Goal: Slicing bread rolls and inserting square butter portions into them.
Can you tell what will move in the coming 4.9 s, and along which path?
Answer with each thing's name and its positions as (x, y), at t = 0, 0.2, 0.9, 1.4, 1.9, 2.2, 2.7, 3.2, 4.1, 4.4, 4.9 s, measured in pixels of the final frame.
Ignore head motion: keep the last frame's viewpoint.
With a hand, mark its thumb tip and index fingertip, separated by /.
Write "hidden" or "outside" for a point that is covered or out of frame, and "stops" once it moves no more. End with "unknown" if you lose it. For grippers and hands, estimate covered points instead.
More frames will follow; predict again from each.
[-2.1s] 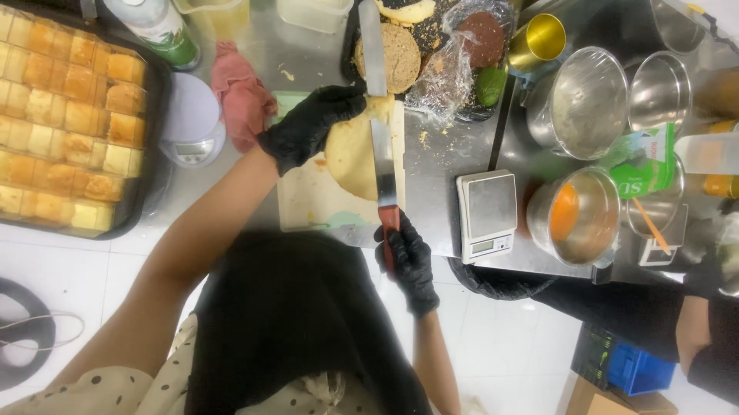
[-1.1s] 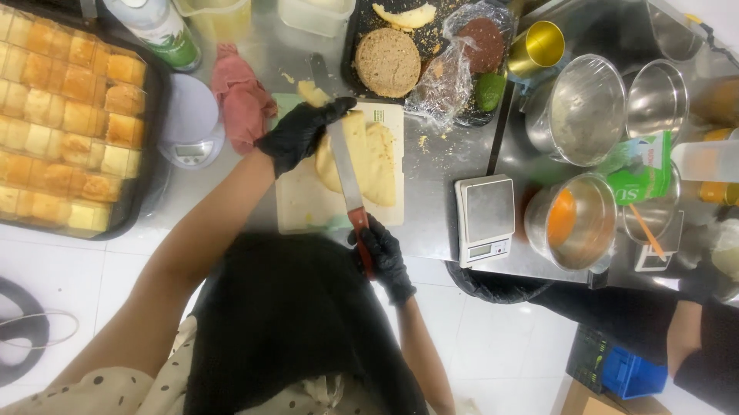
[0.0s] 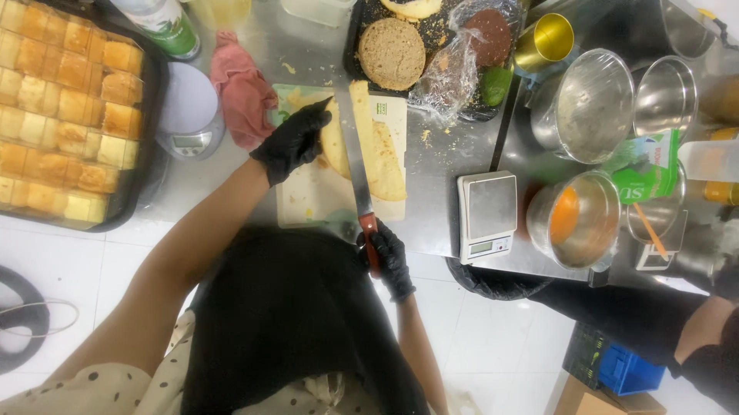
long bread knife with red handle: (358, 173) (359, 167) (344, 181) (345, 157) (377, 153) (447, 80) (458, 182) (440, 176) (425, 187) stops
half-round yellow bread slice: (345, 136) (353, 148) (347, 148) (342, 158) (347, 156) (347, 156) (347, 155) (321, 169) (299, 174) stops
black tray of square cake cups: (63, 115) (63, 115) (63, 115) (63, 115) (63, 115) (63, 115) (63, 115) (63, 115) (63, 115) (28, 107) (68, 124)
left hand: (328, 115)/(339, 107) (339, 124)/(347, 118) (333, 115)/(335, 120) (309, 98)/(321, 96) (336, 96)/(338, 83) (413, 73)/(410, 13) (347, 197)/(348, 150) (347, 184)/(337, 138) (231, 225)/(227, 211) (72, 259)/(64, 243) (74, 245)/(81, 234)
right hand: (375, 233)/(367, 218) (373, 227)/(367, 209) (366, 234)/(360, 219) (363, 215)/(356, 200) (386, 206)/(383, 191) (421, 157)/(446, 134) (414, 232)/(436, 221) (387, 221)/(417, 204) (252, 208)/(246, 195) (149, 188)/(140, 187) (157, 171)/(161, 185)

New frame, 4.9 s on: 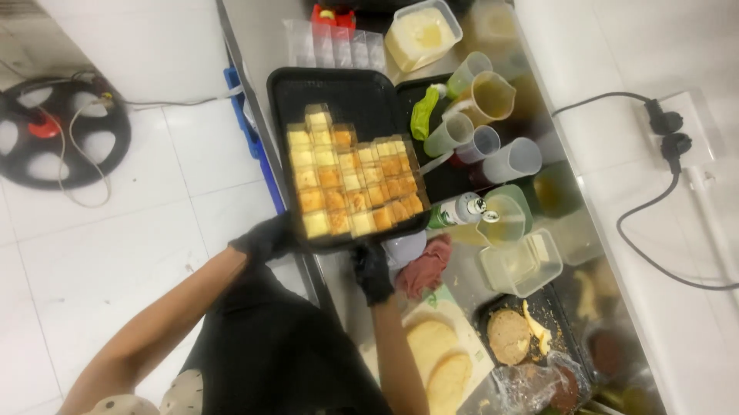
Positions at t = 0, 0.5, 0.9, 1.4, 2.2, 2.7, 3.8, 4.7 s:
black tray of square cake cups: (348, 159) (341, 108) outside outside outside outside hidden hidden
clear plastic bag of square cups: (335, 48) (335, 48) (335, 48) (353, 132) (349, 115) (346, 121) (341, 136) (334, 135)
left hand: (293, 221)/(300, 219) (264, 168)/(279, 169) (278, 16)/(291, 15) (305, 42)/(301, 30) (396, 220)/(409, 213) (390, 203)/(401, 191) (408, 261)/(417, 259) (399, 242)/(415, 238)
right hand: (368, 238)/(360, 245) (346, 254)/(341, 246) (385, 257)/(388, 245) (379, 239)/(378, 231) (378, 228)/(383, 216) (371, 200)/(386, 182) (418, 315)/(437, 302) (387, 275)/(414, 258)

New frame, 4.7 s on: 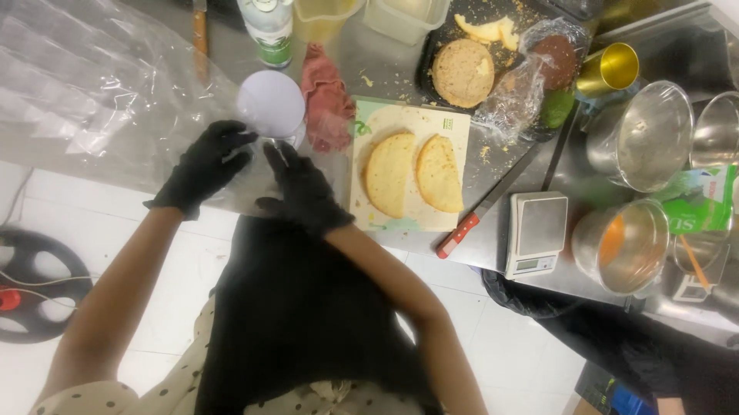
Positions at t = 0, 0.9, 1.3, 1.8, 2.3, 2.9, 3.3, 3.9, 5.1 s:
half-round yellow bread slice: (389, 174) (389, 174) (389, 174) (389, 174) (389, 174) (410, 160) (406, 153) stops
small clear square cup: hidden (386, 216) (416, 198) (420, 205) (413, 208) (411, 205) (414, 200) (419, 191) (427, 188)
left hand: (244, 156)/(252, 135) (380, 228)/(394, 189) (404, 214)/(422, 179) (406, 220)/(424, 189) (401, 224)/(418, 197) (398, 218)/(413, 192) (405, 209)/(414, 182) (394, 183)/(402, 189) (401, 187)/(409, 200)
right hand: (271, 194)/(277, 151) (387, 227)/(402, 197) (431, 255)/(450, 234) (415, 246)/(428, 227) (406, 244)/(419, 224) (404, 243)/(415, 223) (407, 237)/(414, 219) (415, 203)/(423, 192) (427, 208)/(435, 196)

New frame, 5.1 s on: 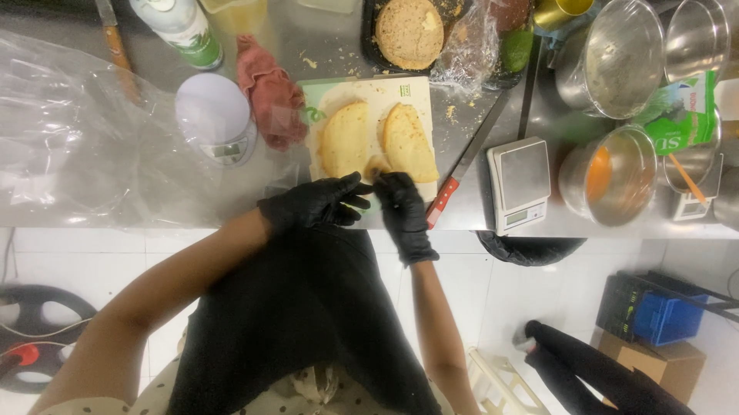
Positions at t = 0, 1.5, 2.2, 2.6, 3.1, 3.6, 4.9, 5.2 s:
half-round yellow bread slice: (345, 139) (345, 139) (345, 139) (364, 140) (367, 135) stops
small clear square cup: (376, 173) (457, 141) stops
small clear square cup: hidden (330, 167) (335, 169) (350, 163) (359, 162) (351, 170) (351, 187) (347, 175)
left hand: (351, 177)/(364, 187) (333, 185)/(340, 146) (331, 183)/(337, 151) (343, 168)/(342, 159) (345, 161)/(341, 150) (353, 178)/(344, 170) (334, 180)/(352, 181) (347, 193)/(349, 171)
right hand: (386, 192)/(392, 178) (360, 188)/(375, 159) (367, 190)/(373, 171) (365, 187)/(368, 170) (368, 187)/(372, 162) (363, 188)/(371, 163) (350, 188)/(350, 164) (354, 183)/(354, 164)

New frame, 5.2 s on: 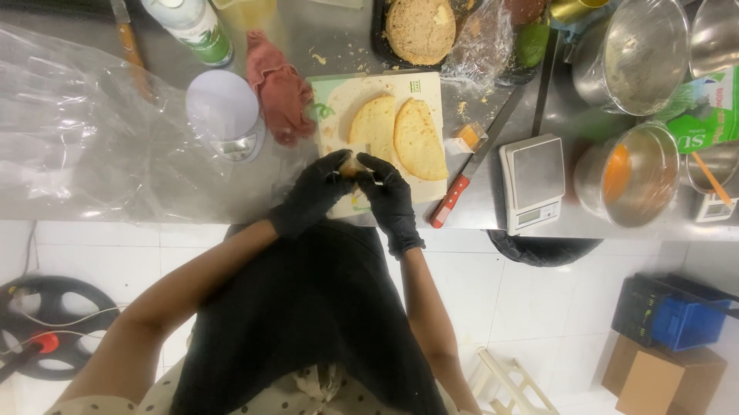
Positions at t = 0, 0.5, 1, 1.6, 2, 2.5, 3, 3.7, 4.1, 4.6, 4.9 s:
small clear square cup: (352, 168) (358, 172) (364, 170) (460, 171) (456, 149) stops
small clear square cup: hidden hidden hidden hidden hidden (359, 154) (355, 132) (356, 130) (362, 130) (352, 135) (354, 155)
left hand: (353, 187)/(355, 165) (351, 180)/(355, 150) (354, 181)/(358, 153) (311, 172)/(300, 128) (291, 158)/(290, 122) (347, 173)/(339, 131) (353, 151)/(363, 110) (353, 148)/(363, 115) (359, 141)/(366, 121) (350, 152)/(355, 120) (336, 141)/(354, 143)
right hand: (360, 177)/(361, 158) (357, 184)/(363, 158) (365, 178)/(373, 156) (461, 182)/(468, 170) (461, 171)/(464, 163) (372, 168)/(373, 145) (365, 153)/(382, 108) (377, 164)/(395, 134) (374, 167)/(392, 136) (377, 165)/(392, 138) (371, 162)/(380, 146)

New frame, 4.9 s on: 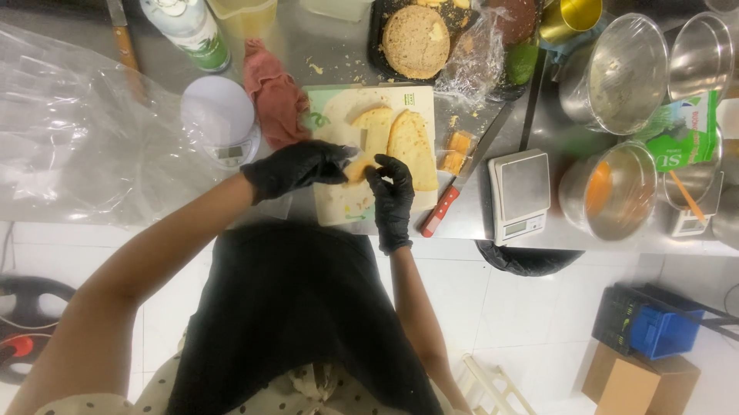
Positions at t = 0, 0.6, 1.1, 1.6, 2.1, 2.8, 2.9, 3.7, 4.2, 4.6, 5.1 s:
small clear square cup: (354, 166) (352, 165) (354, 168) (358, 171) (477, 204) (466, 204) stops
small clear square cup: hidden hidden hidden hidden hidden (391, 162) (377, 160) (381, 159) (366, 174) (370, 176) (365, 163)
left hand: (336, 150)/(353, 152) (347, 178)/(347, 143) (343, 176)/(352, 146) (348, 183)/(353, 141) (298, 189)/(298, 150) (369, 185)/(376, 134) (363, 183)/(376, 135) (375, 173)/(386, 147) (359, 182)/(374, 153) (355, 164)/(371, 162) (358, 177)/(361, 145)
right hand: (369, 171)/(378, 156) (358, 173)/(368, 159) (354, 178)/(368, 160) (353, 183)/(370, 156) (477, 208)/(480, 199) (370, 176)/(387, 154) (364, 176)/(393, 148) (389, 186)/(402, 169) (390, 186)/(397, 170) (378, 178)/(387, 158) (369, 180)/(379, 159)

